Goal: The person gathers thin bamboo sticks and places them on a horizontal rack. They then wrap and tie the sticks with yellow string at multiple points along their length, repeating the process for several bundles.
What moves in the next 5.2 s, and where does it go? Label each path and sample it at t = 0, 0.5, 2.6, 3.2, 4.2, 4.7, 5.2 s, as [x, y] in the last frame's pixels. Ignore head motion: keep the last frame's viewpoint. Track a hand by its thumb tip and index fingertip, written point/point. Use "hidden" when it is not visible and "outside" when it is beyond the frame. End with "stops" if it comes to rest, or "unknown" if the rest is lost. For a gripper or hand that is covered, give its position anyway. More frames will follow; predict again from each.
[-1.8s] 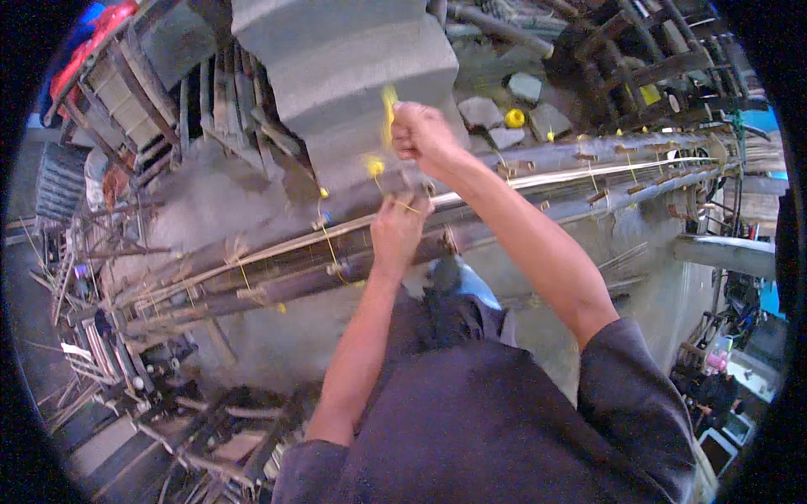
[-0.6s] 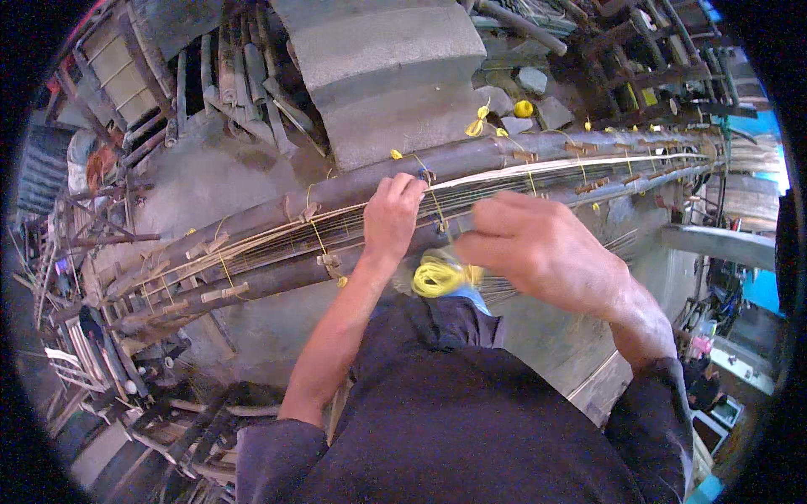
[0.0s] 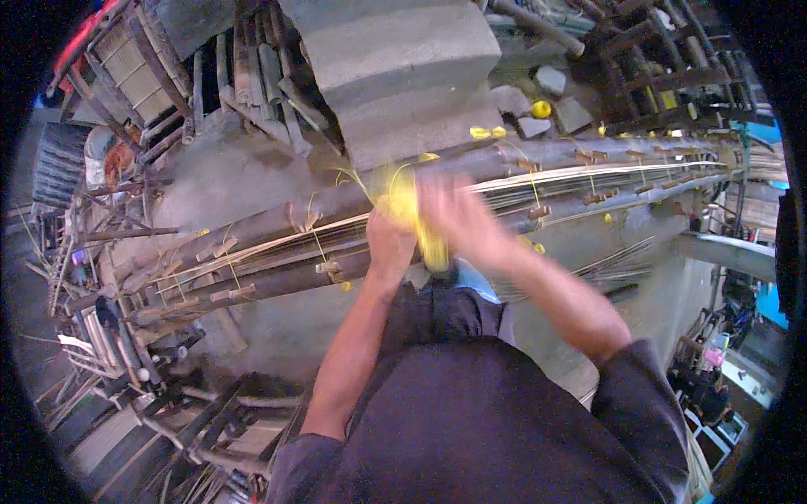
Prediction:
yellow string bundle: [410, 208] [454, 140] [375, 171] hidden hidden hidden hidden
yellow string bundle: [345, 286] hidden [240, 148] [187, 236] [187, 236] hidden hidden
yellow string bundle: hidden hidden hidden [192, 288] [241, 183] [244, 212] [244, 212]
yellow string bundle: hidden hidden hidden hidden [226, 330] [279, 280] hidden
left hand: [427, 214]/[424, 207] [428, 126]/[424, 139] [280, 159]/[283, 168] [237, 266]/[236, 255] [244, 186]/[242, 203] [154, 264]/[163, 257] [198, 278]/[200, 272]
right hand: [405, 218]/[409, 228] [401, 302]/[403, 295] [322, 333]/[311, 308] [202, 311]/[200, 305] [251, 335]/[257, 331] [288, 316]/[287, 321] [144, 307]/[146, 304]

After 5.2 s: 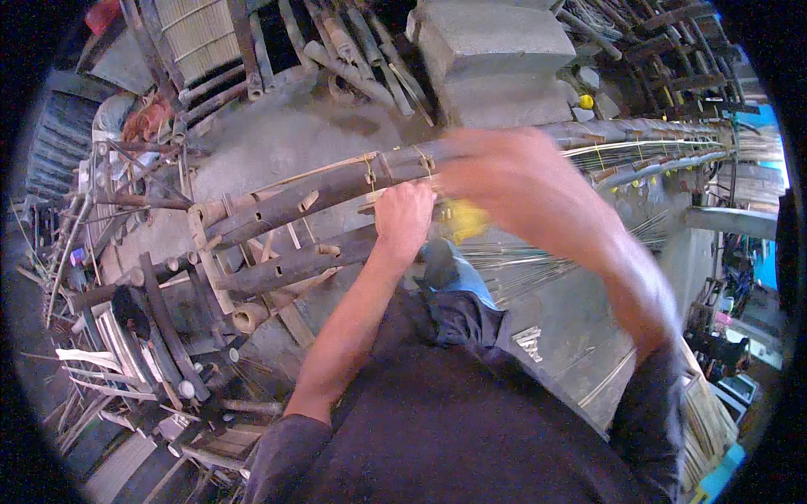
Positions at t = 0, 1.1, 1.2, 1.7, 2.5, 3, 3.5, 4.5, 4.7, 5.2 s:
yellow string bundle: [464, 219] [422, 206] [439, 249] [439, 249] [439, 249] [439, 249] hidden hidden hidden hidden
yellow string bundle: hidden hidden hidden [275, 177] [340, 157] [383, 116] [376, 139] [376, 139] [376, 139] hidden
yellow string bundle: hidden [381, 151] [381, 151] [362, 205] [339, 286] [396, 257] hidden hidden hidden hidden
left hand: [420, 200]/[416, 195] [406, 113]/[390, 126] [377, 124]/[356, 136] [378, 207]/[373, 199] [365, 203]/[363, 206] [372, 121]/[362, 131] [377, 225]/[380, 207] [378, 196]/[374, 178] [407, 108]/[406, 100] [655, 186]/[656, 177]
right hand: [437, 202]/[433, 200] [422, 292]/[416, 279] [415, 295]/[408, 275] [300, 185]/[299, 179] [355, 296]/[367, 296] [386, 294]/[383, 287] [405, 246]/[411, 237] [499, 301]/[497, 301] [503, 327]/[499, 327] [512, 292]/[506, 294]

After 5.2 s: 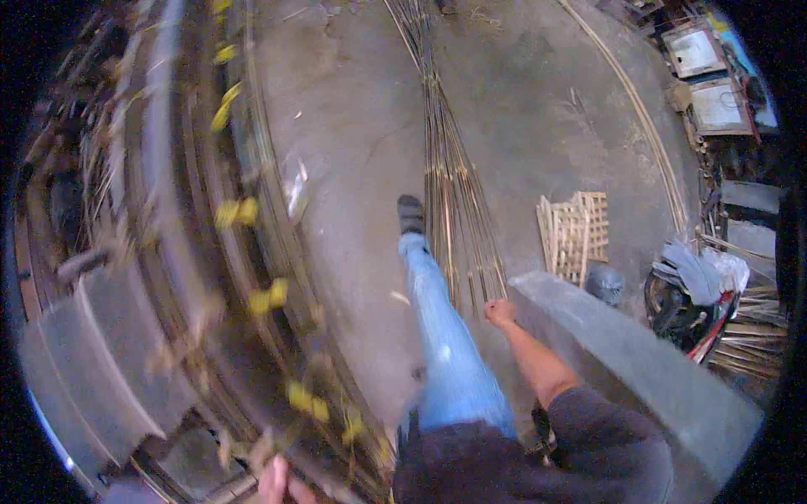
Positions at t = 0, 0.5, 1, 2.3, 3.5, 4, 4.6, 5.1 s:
thin bamboo stick: hidden [432, 133] [472, 130] [216, 219] outside outside outside hidden
left hand: [286, 480]/[265, 469] [261, 246]/[218, 233] [265, 304]/[227, 299] outside [239, 73]/[246, 57] unknown
right hand: [484, 303]/[486, 309] [439, 151]/[443, 152] [482, 223]/[488, 221] [209, 308]/[205, 304] outside/[366, 4] [439, 32]/[446, 41] unknown

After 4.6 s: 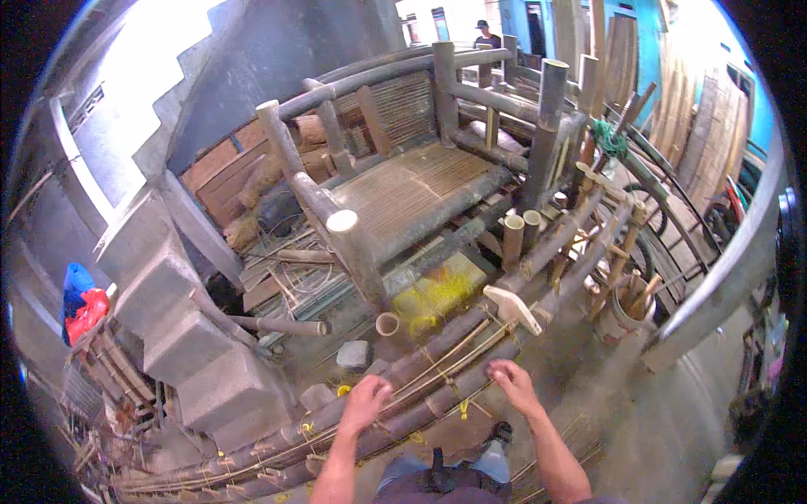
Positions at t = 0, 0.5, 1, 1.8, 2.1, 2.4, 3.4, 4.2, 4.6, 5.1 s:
thin bamboo stick: [359, 416] [290, 461] [313, 424] [355, 404] [378, 395] [387, 399] [375, 398] [433, 343] stops
yellow string bundle: hidden hidden hidden [521, 362] [521, 362] [521, 362] hidden hidden [563, 278] [510, 328]
left hand: [392, 387]/[389, 383] [408, 401]/[401, 388] [431, 381]/[423, 368] [416, 377]/[409, 389] [414, 381]/[408, 394] [424, 381]/[422, 378] [453, 377]/[451, 373] [413, 325]/[408, 329] [512, 332]/[507, 330] [507, 336]/[503, 335]
right hand: [493, 375]/[490, 371] [513, 295]/[500, 286] [516, 284]/[507, 282] [459, 324]/[448, 345] [496, 286]/[484, 308] [516, 405]/[514, 401] [401, 316]/[409, 322] [539, 407]/[539, 402] [529, 307]/[529, 304] [495, 315]/[486, 316]

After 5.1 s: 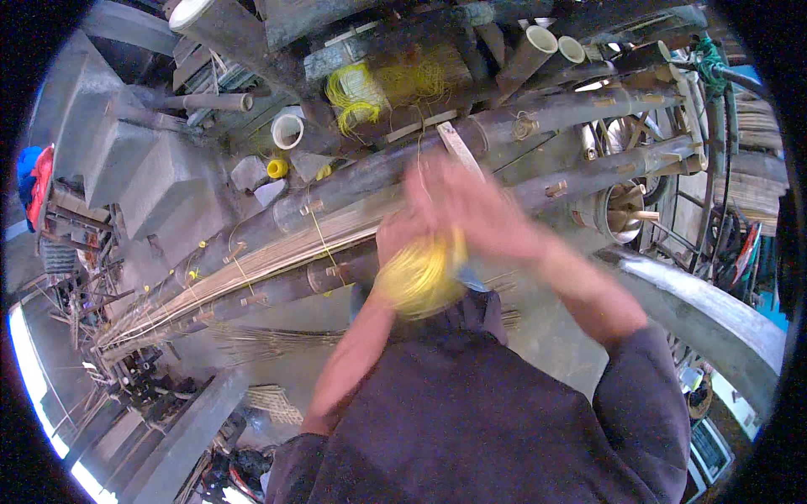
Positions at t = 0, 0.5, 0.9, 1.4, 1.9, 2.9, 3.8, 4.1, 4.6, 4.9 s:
yellow string bundle: [420, 275] [416, 285] [408, 289] [398, 295] [386, 302] hidden hidden hidden hidden hidden
yellow string bundle: hidden hidden hidden [162, 292] [206, 218] [179, 253] [195, 238] [203, 232] hidden hidden
yellow string bundle: hidden hidden hidden hidden hidden hidden [173, 255] [224, 222] hidden hidden
yellow string bundle: hidden hidden hidden hidden hidden hidden [235, 321] [213, 349] [221, 333] hidden
left hand: [440, 220]/[437, 213] [410, 97]/[411, 111] [219, 186]/[227, 180] [265, 268]/[262, 258] [268, 268]/[269, 263] [174, 239]/[181, 230] [178, 272]/[190, 276] [203, 215]/[208, 220] [145, 285]/[150, 278] [175, 305]/[171, 293]
right hand: [418, 215]/[405, 204] [431, 291]/[420, 280] [310, 338]/[311, 307] [166, 297]/[174, 290] [228, 177]/[241, 185] [236, 335]/[242, 314] [227, 339]/[224, 332] [206, 316]/[208, 305] [201, 337]/[203, 333] [136, 320]/[136, 312]

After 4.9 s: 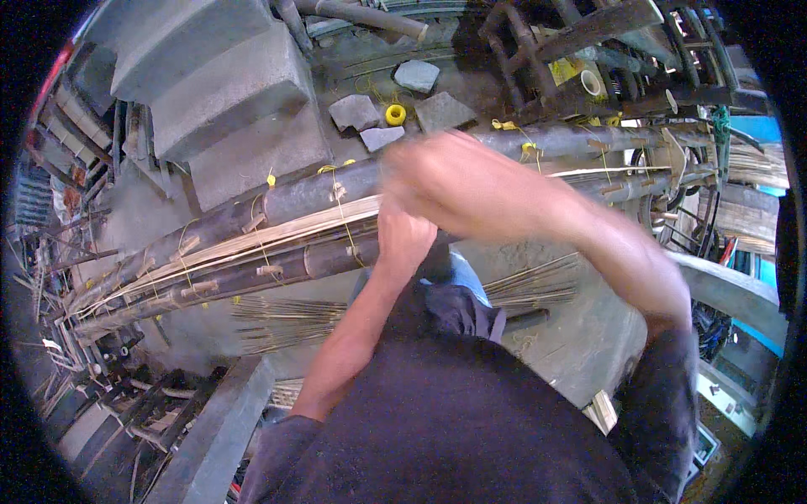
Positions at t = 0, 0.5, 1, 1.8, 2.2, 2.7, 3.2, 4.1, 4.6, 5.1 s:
yellow string bundle: hidden [473, 134] [444, 84] [334, 165] hidden hidden hidden hidden hidden hidden
yellow string bundle: hidden hidden hidden [402, 179] [301, 162] [389, 166] [392, 141] [392, 141] [392, 141] hidden
left hand: [438, 206]/[432, 185] [435, 209]/[431, 193] [392, 108]/[386, 118] [355, 233]/[352, 220] [356, 218]/[353, 214] [344, 128]/[342, 143] [205, 165]/[215, 157] [182, 211]/[180, 195] [290, 240]/[279, 224] [272, 250]/[275, 235]
right hand: [413, 202]/[398, 190] [423, 278]/[428, 277] [418, 301]/[408, 284] [373, 250]/[372, 245] [306, 135]/[306, 131] [341, 306]/[330, 296] [299, 226]/[310, 225] [309, 242]/[316, 238] [335, 345]/[336, 327] [263, 284]/[256, 275]

